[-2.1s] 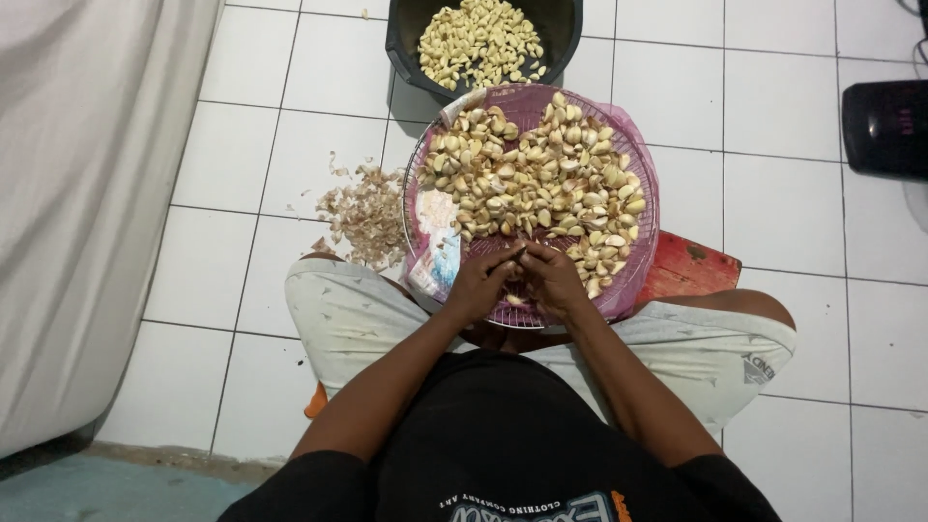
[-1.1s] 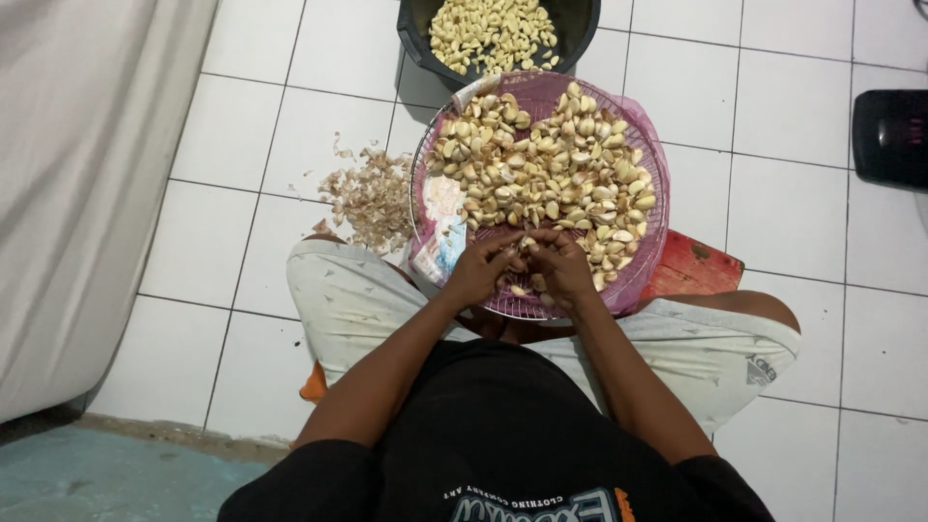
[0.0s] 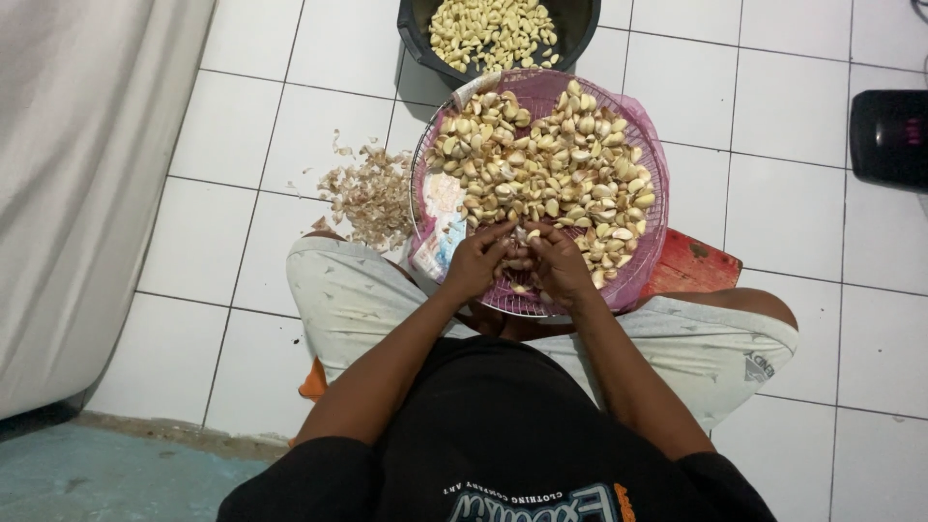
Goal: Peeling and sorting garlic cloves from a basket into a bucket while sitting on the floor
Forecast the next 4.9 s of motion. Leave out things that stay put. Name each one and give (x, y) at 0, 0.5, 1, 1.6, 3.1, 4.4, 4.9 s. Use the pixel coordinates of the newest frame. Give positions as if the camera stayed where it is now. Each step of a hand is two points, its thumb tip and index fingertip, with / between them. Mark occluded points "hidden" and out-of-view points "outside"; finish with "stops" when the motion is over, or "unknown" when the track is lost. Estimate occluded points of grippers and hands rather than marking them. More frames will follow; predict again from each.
small green-handled knife: (500, 238) (407, 207) (408, 206) (507, 242) (498, 241) (505, 262) (510, 256)
left hand: (505, 244)/(512, 225) (386, 185)/(398, 182) (388, 183)/(404, 187) (517, 257)/(515, 228) (504, 247)/(510, 231) (524, 270)/(527, 233) (520, 263)/(526, 243)
right hand: (532, 239)/(526, 221) (530, 251)/(520, 235) (526, 245)/(533, 235) (522, 249)/(531, 232) (519, 249)/(523, 223) (541, 239)/(530, 229) (538, 241)/(534, 243)

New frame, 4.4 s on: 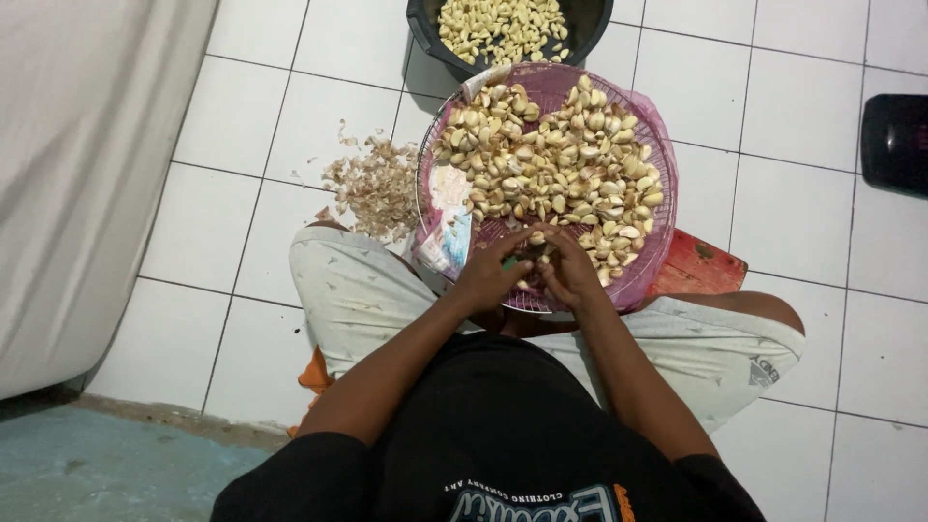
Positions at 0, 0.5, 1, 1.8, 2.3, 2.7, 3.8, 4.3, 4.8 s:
small green-handled knife: (512, 260) (518, 253) (519, 252) (508, 244) (503, 238) (515, 243) stops
left hand: (531, 268)/(536, 231) (528, 260)/(534, 240) (526, 260)/(533, 237) (517, 247)/(523, 230) (517, 253)/(509, 214) (520, 255)/(523, 227) stops
right hand: (549, 237)/(538, 227) (545, 239)/(541, 241) (541, 241)/(534, 232) (538, 238)/(541, 230) (536, 241)/(537, 228) (532, 250)/(542, 221) (534, 245)/(539, 231) stops

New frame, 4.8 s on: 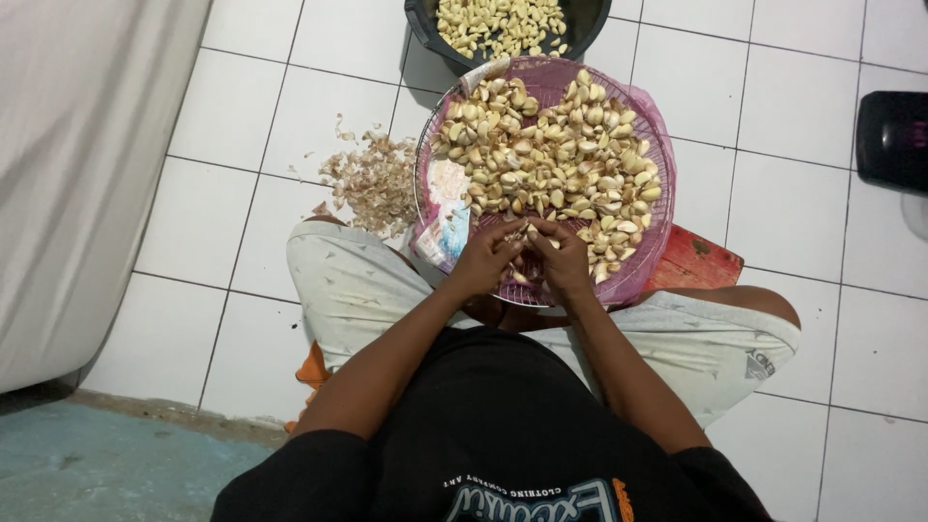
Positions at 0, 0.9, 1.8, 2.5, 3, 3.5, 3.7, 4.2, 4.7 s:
small green-handled knife: (508, 239) (419, 210) (520, 243) (513, 241) (504, 241) (495, 257) (491, 266) (499, 267) (490, 261)
garlic clove: hidden (532, 243) (543, 227) (536, 231) (527, 231) (526, 234) (523, 231) (529, 232) (541, 227)
left hand: (517, 245)/(522, 223) (402, 184)/(399, 177) (533, 255)/(533, 220) (522, 248)/(529, 229) (520, 240)/(519, 231) (513, 234)/(515, 233) (512, 231)/(515, 232) (516, 235)/(520, 233) (501, 223)/(505, 223)

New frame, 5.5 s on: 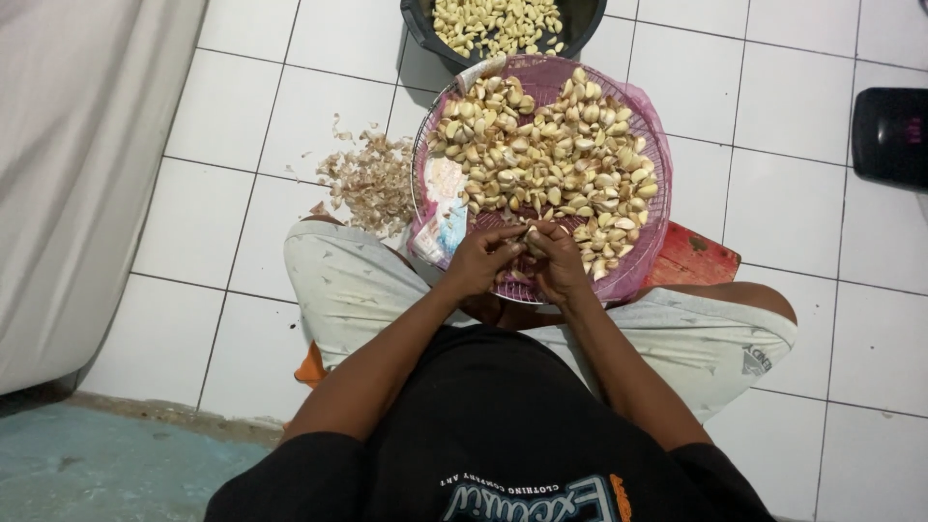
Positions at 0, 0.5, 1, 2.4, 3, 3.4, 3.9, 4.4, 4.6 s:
small green-handled knife: (503, 244) (503, 242) (503, 241) hidden hidden (488, 279) (501, 241) stops
right hand: (534, 234)/(533, 223) (534, 235)/(533, 223) (531, 232)/(532, 221) (536, 227)/(524, 213) (536, 230)/(524, 218) (554, 221)/(535, 222) (534, 236)/(538, 218) stops

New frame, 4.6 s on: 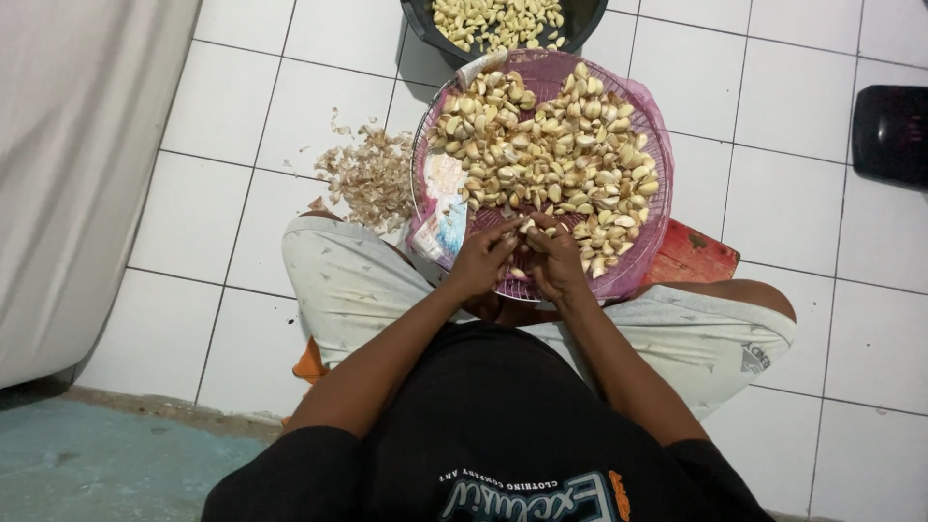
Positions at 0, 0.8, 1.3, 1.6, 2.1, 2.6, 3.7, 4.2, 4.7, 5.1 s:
small green-handled knife: (502, 238) (500, 237) hidden hidden hidden (390, 208) hidden hidden (417, 217) (495, 235)
left hand: (509, 243)/(520, 223) (511, 242)/(516, 225) (507, 237)/(513, 222) (509, 238)/(514, 223) (469, 202)/(473, 182) (381, 172)/(370, 154) (506, 241)/(512, 223) (496, 235)/(502, 218) (414, 189)/(425, 197) (520, 241)/(508, 233)
right hand: (531, 234)/(535, 217) (536, 231)/(542, 221) (532, 234)/(535, 221) (527, 237)/(535, 218) (551, 227)/(536, 206) (544, 226)/(537, 208) (536, 226)/(523, 217) (532, 227)/(524, 211) (563, 212)/(533, 199) (563, 214)/(540, 203)

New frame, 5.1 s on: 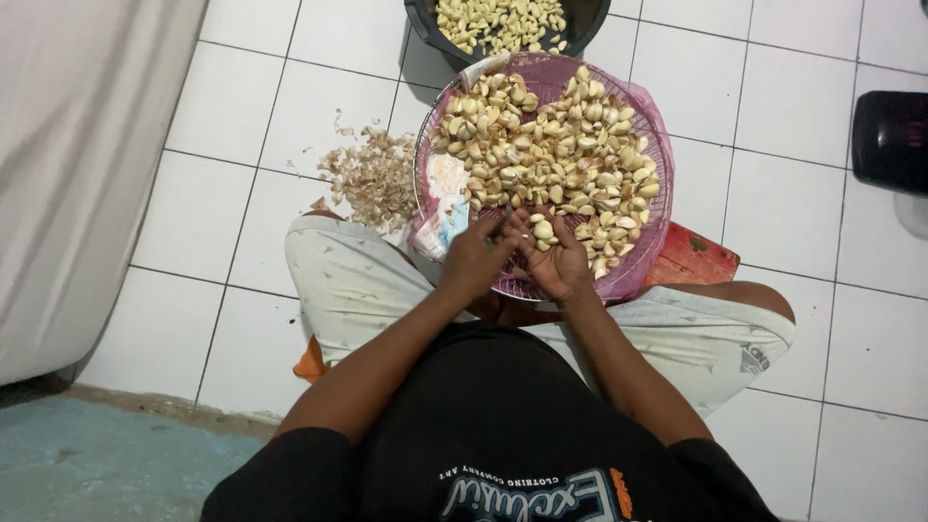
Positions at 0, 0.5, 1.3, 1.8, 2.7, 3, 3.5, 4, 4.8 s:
small green-handled knife: (494, 236) (510, 230) (503, 227) (511, 236) (476, 221) (490, 265) (487, 256) (484, 99) (517, 232)
handful of peeled garlic cloves: (542, 232) (532, 226) (527, 235) (528, 229) (528, 231) (509, 237) (506, 243) (500, 68) hidden
left hand: (519, 242)/(507, 235) (533, 244)/(518, 243) (517, 228)/(512, 219) (529, 244)/(517, 231) (494, 226)/(503, 218) (491, 226)/(496, 227) (494, 220)/(511, 219) (454, 55)/(467, 65) (519, 243)/(530, 217)
right hand: (562, 216)/(539, 205) (543, 222)/(533, 203) (542, 225)/(528, 208) (579, 216)/(520, 203) (556, 221)/(535, 201) (518, 252)/(499, 219) (551, 220)/(563, 204) (554, 223)/(544, 212) (532, 224)/(539, 220)

